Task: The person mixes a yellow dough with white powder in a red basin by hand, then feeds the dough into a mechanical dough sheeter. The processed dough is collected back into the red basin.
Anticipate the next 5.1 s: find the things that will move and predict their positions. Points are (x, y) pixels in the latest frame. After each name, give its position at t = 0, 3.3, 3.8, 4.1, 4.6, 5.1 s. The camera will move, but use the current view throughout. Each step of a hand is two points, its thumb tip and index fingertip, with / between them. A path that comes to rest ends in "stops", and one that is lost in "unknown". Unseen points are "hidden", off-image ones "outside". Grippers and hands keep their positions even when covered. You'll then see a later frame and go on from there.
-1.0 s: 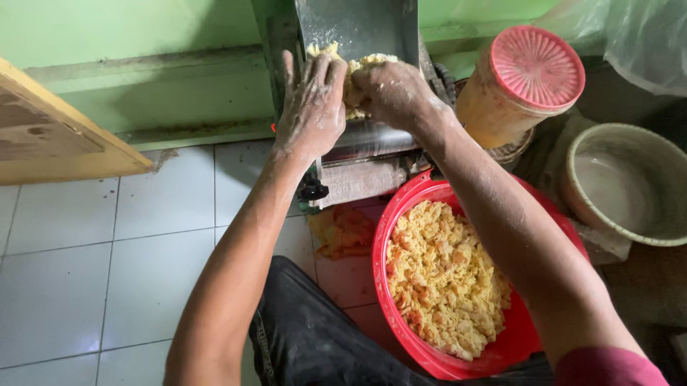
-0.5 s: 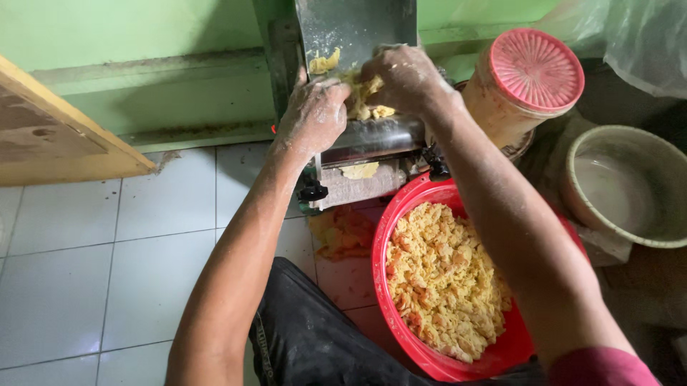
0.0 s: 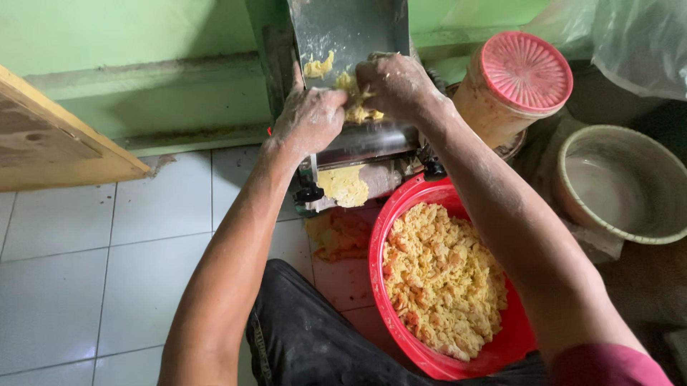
yellow dough clump: (352, 96) (339, 69) (346, 115) (356, 109) (376, 98) (372, 96)
left hand: (342, 105)/(346, 108) (328, 92)/(339, 70) unknown
right hand: (362, 102)/(357, 91) (340, 103)/(335, 73) (356, 123)/(349, 114) (438, 179)/(437, 164) (448, 291)/(482, 272) (432, 302)/(449, 274)

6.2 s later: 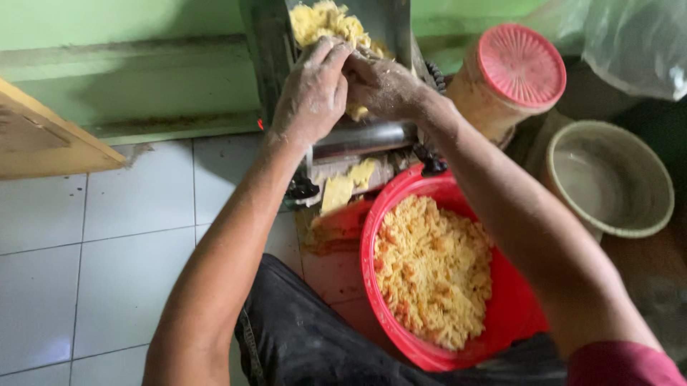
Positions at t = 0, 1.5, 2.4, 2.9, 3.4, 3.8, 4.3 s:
yellow dough clump: (335, 38) (360, 62) (371, 75) (374, 80) (374, 90) (356, 91) hidden
yellow dough clump: hidden hidden hidden (392, 248) (453, 276) (429, 125) (350, 60)
left hand: (336, 74)/(350, 48) (350, 100)/(353, 97) (362, 101)/(366, 74) (357, 89)/(361, 96) (345, 92)/(341, 99) (329, 63)/(324, 13) (326, 74)/(339, 40)
right hand: (340, 83)/(337, 57) (405, 251)/(413, 243) (387, 298)/(393, 249) (395, 267)/(403, 232) (454, 284)/(440, 246) (444, 129)/(421, 105) (346, 99)/(329, 46)

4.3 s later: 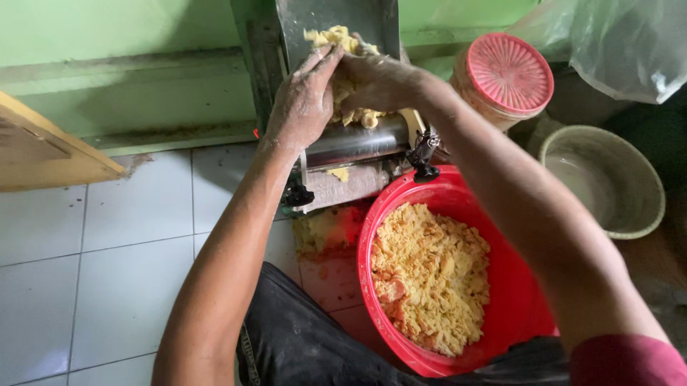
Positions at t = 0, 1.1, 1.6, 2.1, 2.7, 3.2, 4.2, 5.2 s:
crumbly yellow dough mass: (430, 277) (430, 277) (435, 259) (435, 265) (429, 279) stops
yellow dough clump: (346, 70) (369, 78) (373, 90) (375, 101) (371, 92) (359, 94) hidden hidden
yellow dough clump: hidden hidden hidden hidden (443, 277) (428, 149) (329, 63) (335, 61)
left hand: (324, 83)/(335, 51) (338, 78)/(349, 53) unknown
right hand: (343, 106)/(326, 57) (372, 103)/(347, 97) (399, 280)/(404, 239) (397, 283)/(386, 259) (445, 293)/(434, 265) (440, 161)/(417, 145) (348, 92)/(346, 79) (356, 103)/(351, 90)

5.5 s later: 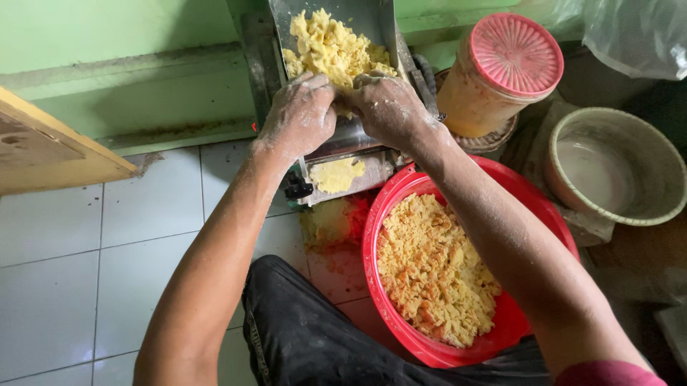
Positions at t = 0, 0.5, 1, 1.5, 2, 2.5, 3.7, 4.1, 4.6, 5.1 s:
crumbly yellow dough mass: (435, 270) (435, 270) (435, 270) (435, 270) (435, 270) (435, 270) (435, 270) (435, 270) (437, 256) (434, 253)
yellow dough clump: (335, 56) (339, 69) (340, 80) (340, 80) (351, 84) (362, 85) (348, 92) (333, 102) (301, 113) (333, 95)
left hand: (326, 106)/(325, 105) (334, 107)/(335, 105) (320, 99)/(328, 78) (320, 107)/(326, 101) (325, 95)/(330, 74) (336, 104)/(340, 100) (334, 102)/(342, 89) (346, 113)/(353, 88) (337, 100)/(341, 92) unknown
right hand: (356, 105)/(346, 104) (329, 36)/outside (346, 94)/(339, 85) (353, 95)/(342, 98) (366, 77)/(370, 70) (370, 53)/(360, 54) (406, 109)/(401, 100) (426, 270)/(447, 238) (442, 313)/(426, 276) (449, 295)/(449, 267)

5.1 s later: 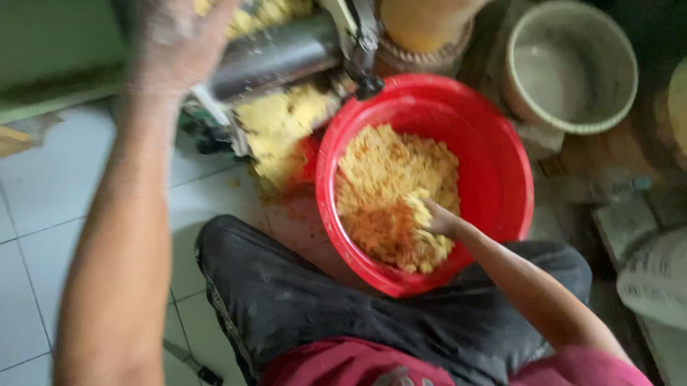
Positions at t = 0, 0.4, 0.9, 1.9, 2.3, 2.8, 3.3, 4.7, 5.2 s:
crumbly yellow dough mass: (395, 188) (395, 204) (395, 204) (395, 204) (395, 204) (395, 204) (399, 199) stops
yellow dough clump: (410, 220) (425, 182) outside outside outside outside (284, 14) outside outside
right hand: (412, 226)/(410, 199) (434, 182)/(410, 173) outside outside (276, 3)/(265, 2) (435, 150)/(435, 140) (372, 200)/(386, 173) (369, 234)/(354, 200) (384, 231)/(370, 198)

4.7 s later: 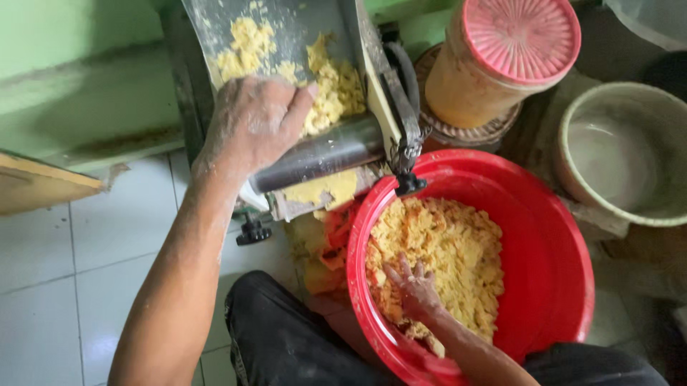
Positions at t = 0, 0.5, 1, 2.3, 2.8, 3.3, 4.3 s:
crumbly yellow dough mass: (438, 268) (438, 277) (419, 310) stops
yellow dough clump: (317, 88) (299, 102) (289, 108) hidden hidden hidden hidden
yellow dough clump: hidden (403, 299) (450, 296) (326, 125) (272, 65) (310, 78) (284, 90)
left hand: (311, 88)/(288, 125) (265, 92)/(265, 107) (255, 102)/(261, 113) (280, 128)/(282, 107) (280, 119)/(282, 113) (282, 84)/(289, 78) (280, 131)/(286, 125)
right hand: (400, 304)/(386, 264) (417, 301)/(404, 263) (467, 323)/(441, 269) unknown

